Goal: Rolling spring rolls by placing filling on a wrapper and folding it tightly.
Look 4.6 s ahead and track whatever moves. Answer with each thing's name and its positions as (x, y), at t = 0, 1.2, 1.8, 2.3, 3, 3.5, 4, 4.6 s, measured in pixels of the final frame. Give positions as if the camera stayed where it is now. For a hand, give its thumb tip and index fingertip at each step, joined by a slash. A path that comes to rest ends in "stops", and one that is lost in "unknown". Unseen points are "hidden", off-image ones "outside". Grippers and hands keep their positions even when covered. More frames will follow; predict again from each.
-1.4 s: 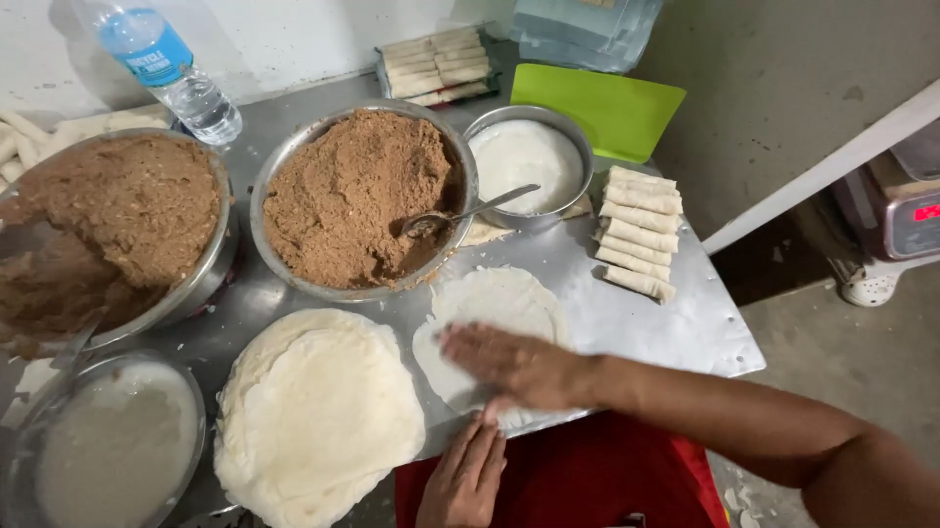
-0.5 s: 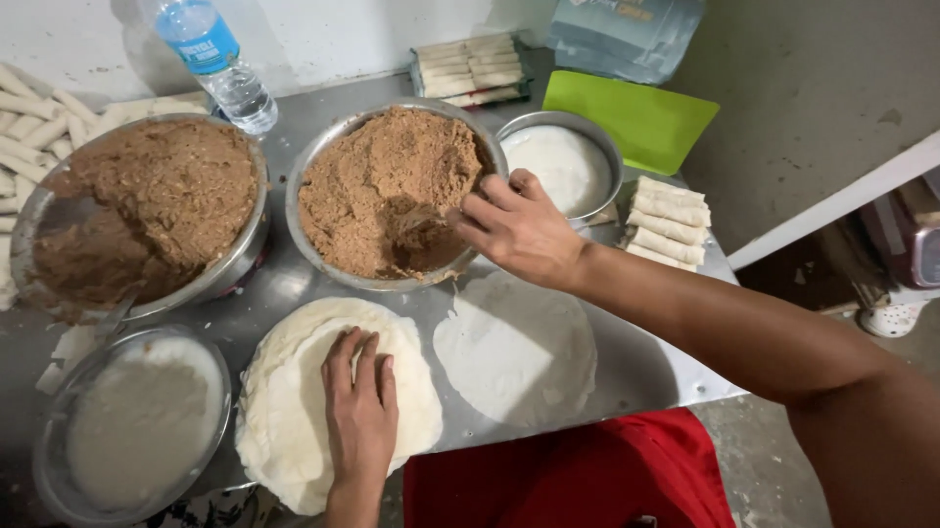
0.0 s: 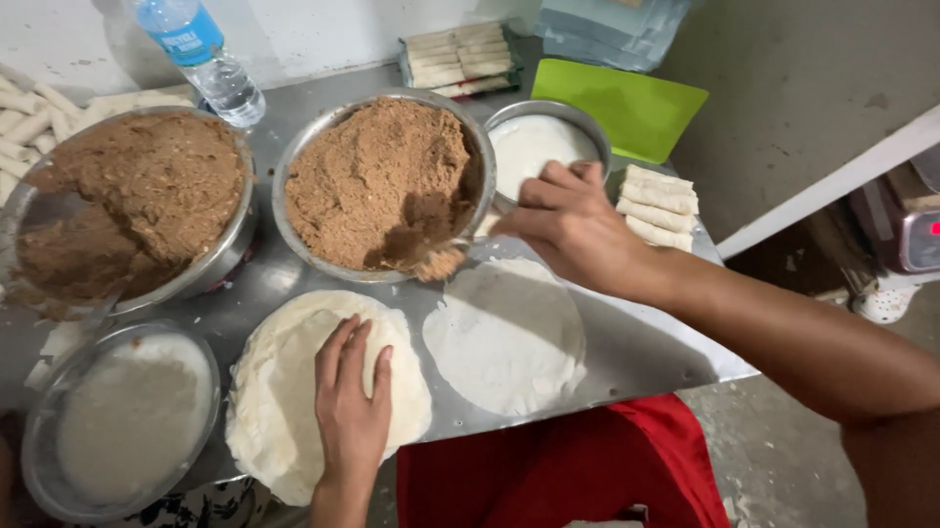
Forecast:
metal spoon: (470, 242) (534, 235) (488, 212) stops
spring roll wrapper: (505, 337) (508, 333) (502, 303) (504, 318) (525, 309) (539, 349) (533, 338) (528, 328)
left hand: (386, 352)/(370, 323) (492, 421)/(506, 392) (491, 321)/(492, 308) (518, 381)/(511, 359) (487, 351)/(489, 340) (490, 414)/(499, 389) (531, 401)/(534, 381) (522, 374)/(526, 357)
right hand: (502, 228)/(493, 228) (593, 238)/(560, 232) (509, 310)/(515, 301) (530, 370)/(524, 355) (582, 304)/(568, 294) (616, 384)/(617, 358) (571, 396)/(555, 377) (556, 355)/(542, 346)

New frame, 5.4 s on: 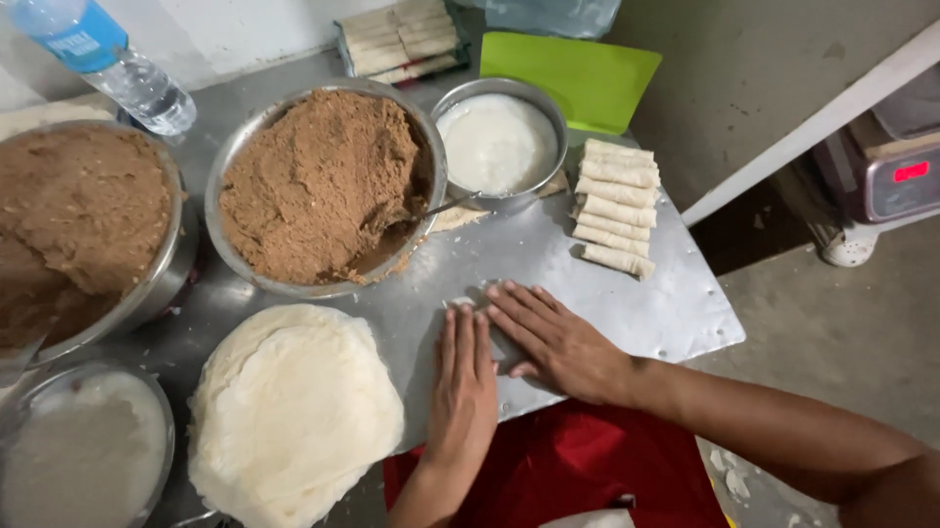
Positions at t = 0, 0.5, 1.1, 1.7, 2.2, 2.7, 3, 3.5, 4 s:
spring roll wrapper: (486, 323) (469, 289) (592, 241) (619, 247) hidden hidden hidden hidden hidden
spring roll wrapper: hidden hidden (290, 397) (370, 408) (485, 331) (504, 315) (502, 309) (499, 311) (484, 318)
left hand: (496, 365)/(480, 318) (464, 307)/(454, 267) (464, 412)/(437, 368) (420, 498)/(429, 484) (416, 349)/(425, 346) (449, 362)/(450, 358) (461, 366)/(450, 355) (470, 365)/(450, 348) (498, 386)/(482, 309)
right hand: (504, 378)/(492, 309) (476, 318)/(458, 257) (604, 251)/(611, 234) (486, 430)/(444, 333) (523, 326)/(502, 319) (468, 372)/(475, 349) (476, 363)/(474, 341) (473, 363)/(472, 356) (486, 379)/(474, 371)

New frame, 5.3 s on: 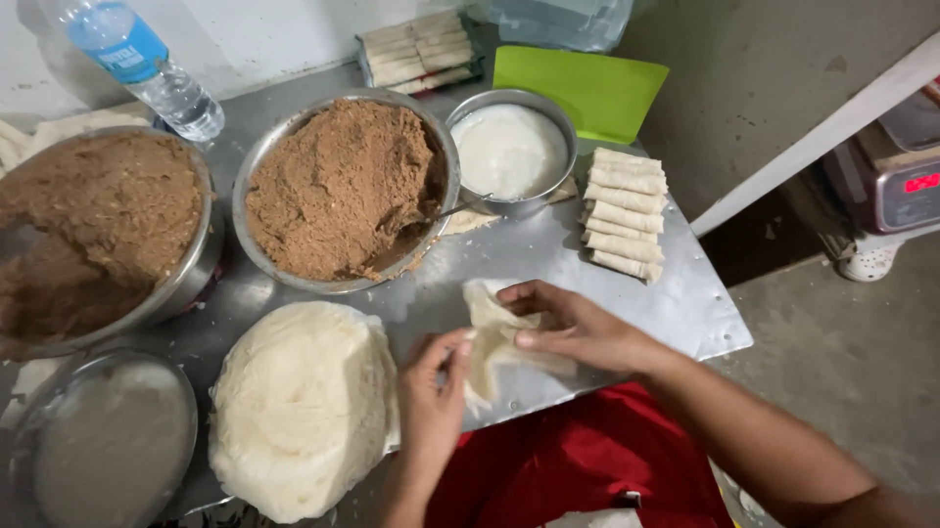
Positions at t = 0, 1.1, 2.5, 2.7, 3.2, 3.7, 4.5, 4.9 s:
metal spoon: (449, 211) (449, 211) (449, 211) (449, 211) (449, 211) (449, 211) (409, 206) (435, 245)
spring roll wrapper: (499, 340) (480, 353) (489, 334) stops
left hand: (466, 347)/(474, 337) (428, 353)/(428, 359) (494, 431)/(484, 382) (491, 438)/(482, 387) (488, 430)/(473, 400) (481, 427)/(470, 402) (480, 428)/(471, 403) (479, 428)/(453, 382)
right hand: (519, 344)/(498, 305) (499, 323)/(501, 327) (549, 289)/(523, 263) (498, 218)/(493, 169) (475, 365)/(436, 299) (476, 391)/(461, 365) (438, 185)/(426, 184) (462, 216)/(458, 222)

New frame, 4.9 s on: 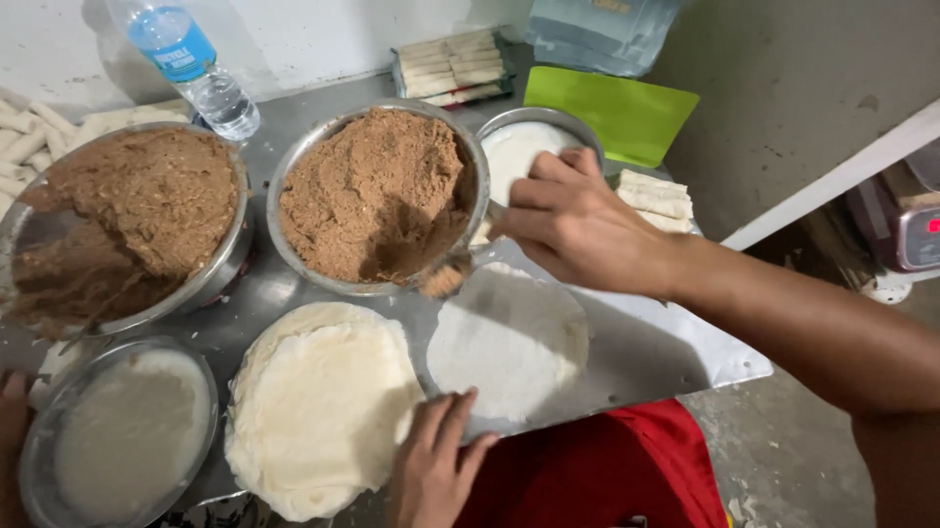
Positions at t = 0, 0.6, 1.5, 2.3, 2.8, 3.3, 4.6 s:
metal spoon: (473, 252) (585, 323) (552, 299) (474, 185) stops
spring roll wrapper: (508, 342) (508, 342) (508, 342) (505, 312) (510, 319) (524, 321) (536, 336)
left hand: (496, 437)/(472, 389) (542, 389)/(527, 332) (492, 408)/(505, 397) (510, 354)/(510, 344) (483, 384)/(481, 360) (488, 372)/(494, 355) (524, 401)/(541, 375)
right hand: (500, 225)/(496, 231) (594, 311)/(615, 300) (588, 294)/(582, 290) (514, 355)/(519, 339) (549, 352)/(545, 351) (587, 326)/(572, 317) (576, 390)/(555, 365)

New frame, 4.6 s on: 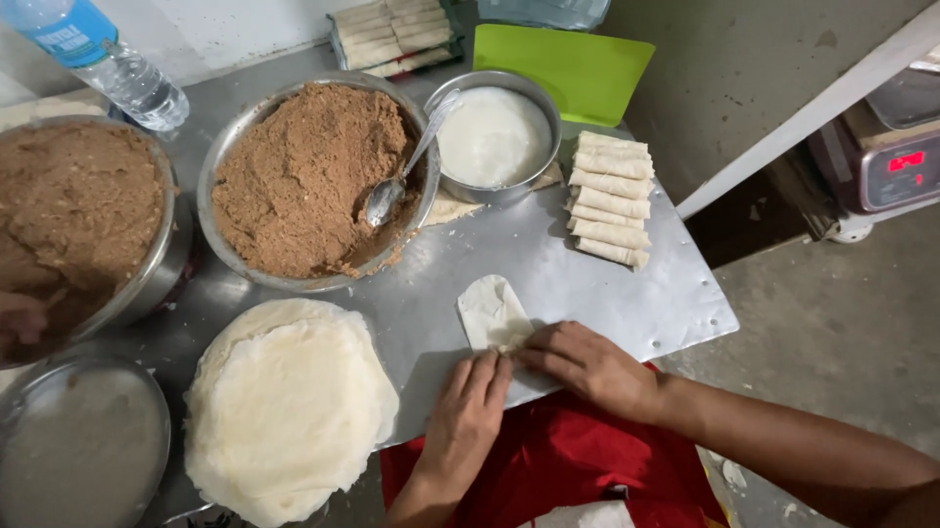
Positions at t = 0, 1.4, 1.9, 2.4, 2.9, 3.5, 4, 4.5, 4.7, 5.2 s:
spring roll wrapper: (495, 318) (484, 297) (470, 280) (571, 230) (606, 235) hidden hidden hidden hidden hidden
spring roll wrapper: hidden hidden (281, 397) (281, 397) (342, 384) (506, 303) (505, 322) (502, 320) (506, 312) (510, 315)
left hand: (490, 385)/(505, 358) (480, 361)/(487, 319) (468, 301)/(457, 266) (370, 349)/(369, 354) (291, 393)/(291, 378) (405, 346)/(396, 329) (439, 351)/(445, 347) (437, 364)/(425, 340) (452, 358)/(437, 333) (442, 366)/(427, 337)
right hand: (542, 370)/(517, 347) (528, 338)/(497, 307) (474, 301)/(466, 251) (575, 240)/(587, 248) (504, 322)/(502, 276) (524, 336)/(506, 320) (506, 372)/(492, 363) (491, 349)/(487, 341) (487, 353)/(485, 343) (485, 343)/(487, 335)

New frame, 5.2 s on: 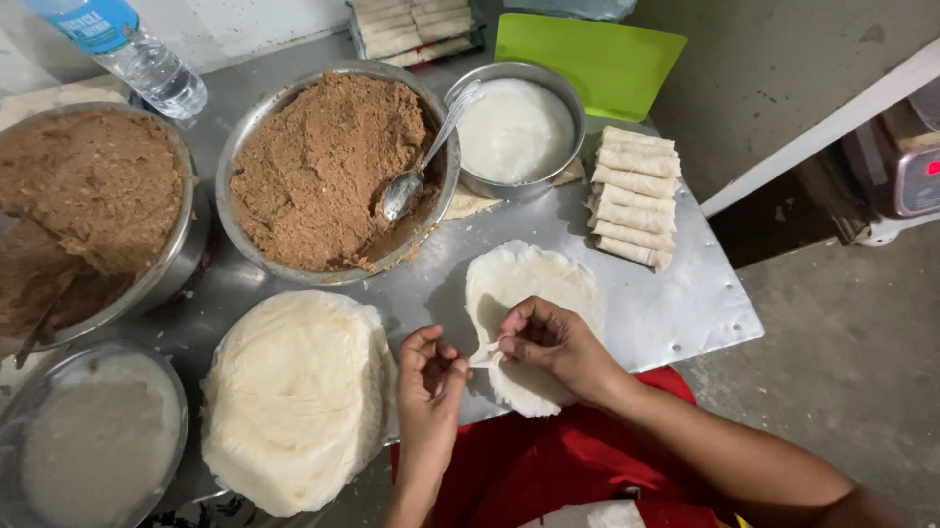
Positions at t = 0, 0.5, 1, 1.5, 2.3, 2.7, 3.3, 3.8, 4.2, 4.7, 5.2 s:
spring roll wrapper: (532, 317) (518, 317) (512, 351) (502, 350) (485, 352) (502, 369) (494, 365) (538, 296) (548, 392) (490, 296) (491, 325)
spring roll wrapper: hidden hidden hidden hidden hidden hidden hidden (370, 377) (292, 403) stops
left hand: (460, 364)/(445, 335) (470, 356)/(477, 345) (472, 339)/(466, 327) (430, 359)/(437, 358) (413, 351)/(407, 321) (486, 347)/(470, 348) (460, 336)/(451, 335) (296, 371)/(296, 385) (504, 395)/(484, 329) (424, 384)/(455, 353) (486, 433)/(480, 390)
right hand: (504, 343)/(506, 335) (510, 332)/(496, 309) (505, 340)/(487, 330) (526, 299)/(530, 303) (510, 321)/(499, 314) (511, 341)/(509, 348) (521, 329)/(508, 327) (571, 258)/(578, 255) (525, 405)/(510, 391) (597, 318)/(553, 317) (510, 204)/(514, 169)

